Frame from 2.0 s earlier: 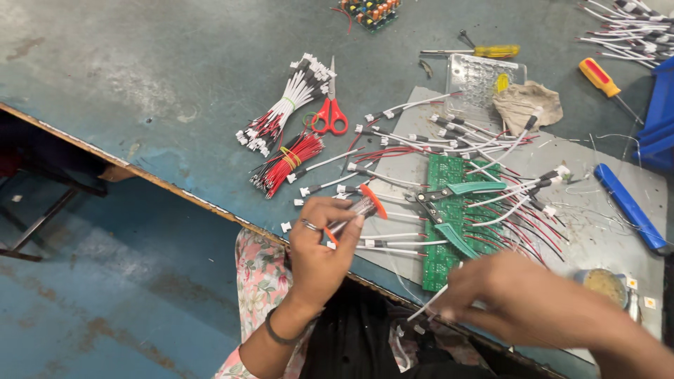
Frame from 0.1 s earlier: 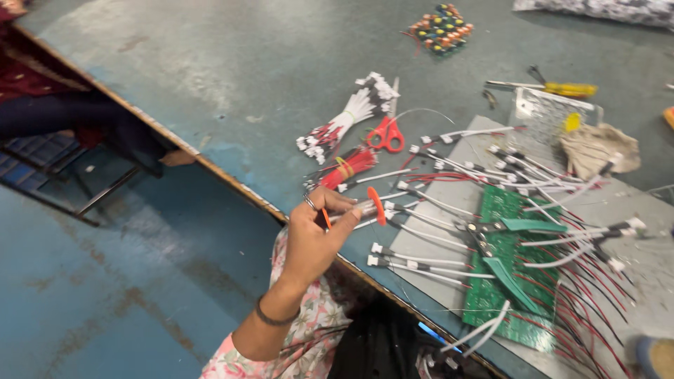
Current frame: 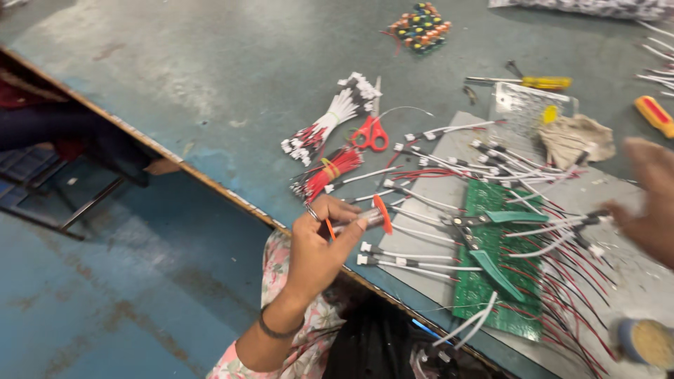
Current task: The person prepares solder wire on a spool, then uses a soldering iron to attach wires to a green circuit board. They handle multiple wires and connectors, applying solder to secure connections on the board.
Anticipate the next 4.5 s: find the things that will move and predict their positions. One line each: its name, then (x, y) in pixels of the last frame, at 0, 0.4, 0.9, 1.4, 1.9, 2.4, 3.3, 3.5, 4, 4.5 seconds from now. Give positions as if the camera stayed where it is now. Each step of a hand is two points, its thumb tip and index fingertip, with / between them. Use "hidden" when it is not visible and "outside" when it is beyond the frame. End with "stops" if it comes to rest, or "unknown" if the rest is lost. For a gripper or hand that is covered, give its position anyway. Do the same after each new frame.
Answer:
solder wire spool with orange ends: (360, 221) (394, 212) (375, 216) (396, 217) (395, 204) (383, 200) (378, 198) (394, 177) (441, 186) (524, 292)
left hand: (363, 223)/(353, 222) (391, 209)/(384, 209) (365, 205)/(357, 211) (399, 222)/(384, 225) (360, 196)/(374, 207) (350, 196)/(394, 200) (343, 193)/(366, 202) (404, 196)/(383, 180) (437, 204)/(436, 192) (506, 278)/(521, 261)
right hand: (604, 192)/(638, 140) (405, 250)/(395, 229) (440, 258)/(428, 266) (424, 271)/(419, 264) (442, 266)/(427, 247) (446, 274)/(435, 239) (468, 268)/(461, 249) (476, 244)/(478, 236) (456, 245)/(457, 233) (577, 269)/(580, 257)

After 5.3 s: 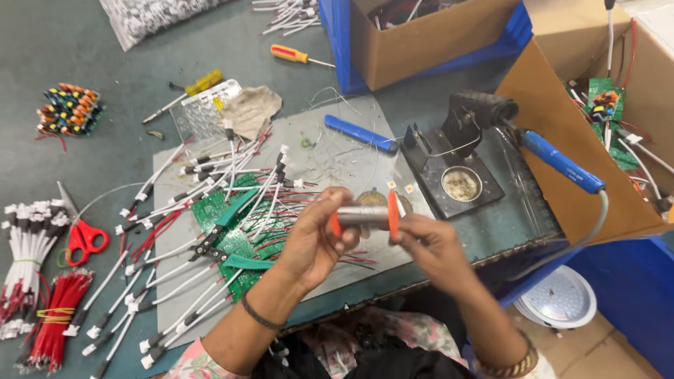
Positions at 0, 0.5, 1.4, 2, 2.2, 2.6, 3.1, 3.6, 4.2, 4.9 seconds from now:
solder wire spool with orange ends: (363, 216) (354, 239) (158, 308) (179, 308) (154, 254) (219, 275) (243, 258) (279, 252) (299, 252) (319, 290)
left hand: (334, 197)/(344, 201) (343, 229)/(344, 217) (115, 340)/(124, 294) (148, 329)/(151, 290) (167, 265)/(138, 262) (188, 286)/(192, 276) (227, 263)/(224, 264) (287, 292)/(269, 271) (301, 282)/(279, 269) (332, 326)/(320, 257)
right hand: (394, 231)/(386, 224) (382, 193)/(375, 186) (229, 255)/(214, 248) (194, 249)/(178, 245) (224, 282)/(210, 275) (266, 294)/(256, 289) (286, 292)/(278, 280) (356, 284)/(354, 274) (378, 286)/(380, 275) (323, 302)/(327, 278)

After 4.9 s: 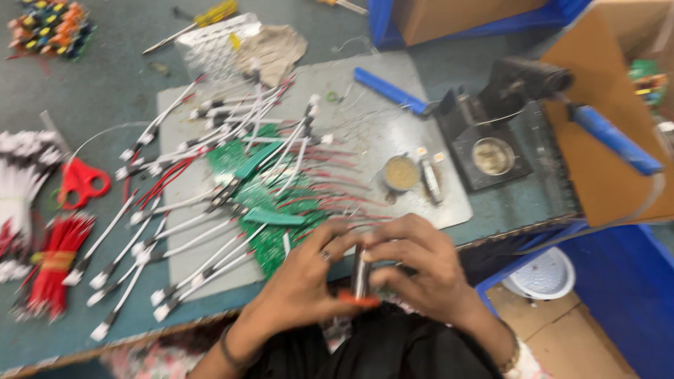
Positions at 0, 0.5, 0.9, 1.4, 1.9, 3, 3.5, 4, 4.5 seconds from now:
solder wire spool with orange ends: (361, 268) (339, 253) (314, 223) (325, 219) (344, 232) (380, 258) (425, 130) (475, 52) (480, 79)
short silver metal spindle rod: (430, 178) (433, 174) (454, 210) (369, 263) (370, 268) hidden hidden hidden hidden
left hand: (368, 306)/(363, 234) (343, 291)/(328, 219) (322, 238)/(299, 192) (337, 240)/(313, 191) (355, 264)/(329, 201) (383, 262)/(373, 217) (429, 138)/(441, 118) (483, 50)/(481, 52) (490, 79)/(501, 77)
right hand: (371, 283)/(375, 257) (432, 188)/(447, 164) (459, 214)/(457, 191) (376, 266)/(365, 255) (366, 286)/(364, 263) (372, 290)/(386, 288) (463, 204)/(470, 202) (453, 200)/(459, 195) (457, 199)/(463, 195)

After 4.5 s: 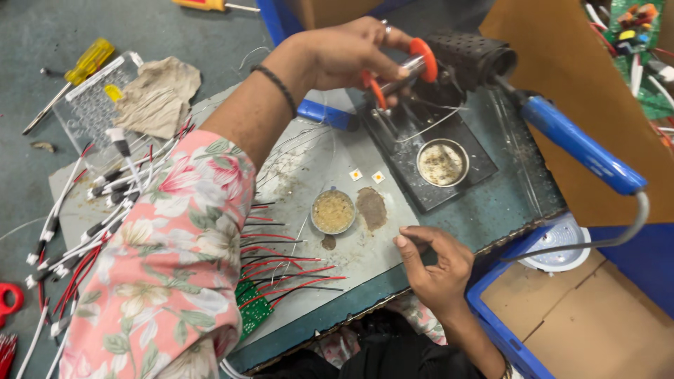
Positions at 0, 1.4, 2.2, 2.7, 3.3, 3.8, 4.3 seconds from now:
solder wire spool with orange ends: (400, 74) (406, 85) (411, 100) (428, 91) (391, 91) stops
left hand: (408, 75)/(429, 63) (415, 85)/(424, 53) (417, 114)/(411, 94) (412, 98)/(428, 92) outside/(53, 371) outside/(114, 369) (141, 375)/(116, 369)
right hand: (399, 237)/(406, 230) (410, 236)/(415, 230) (410, 232)/(415, 226) (406, 225)/(411, 218) (388, 225)/(393, 217) (247, 108)/(243, 101) (252, 65)/(292, 28)

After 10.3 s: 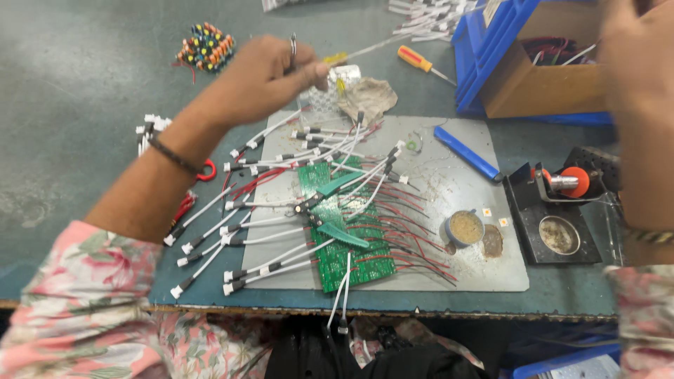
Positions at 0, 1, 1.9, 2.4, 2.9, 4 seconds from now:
bunch of loose solder wire strands: (379, 44) (390, 90) (401, 154) (528, 141) (590, 242) (622, 265)
left hand: (323, 74)/(315, 85) (380, 113)/(402, 113) (400, 161)/(383, 174) (533, 169)/(539, 104) (568, 257)/(591, 215) (496, 321)/(510, 308)
right hand: (601, 18)/(593, 32) (394, 128)/(390, 109) (416, 165)/(403, 139) (560, 152)/(542, 157) (582, 249)/(588, 225) (655, 242)/(644, 232)

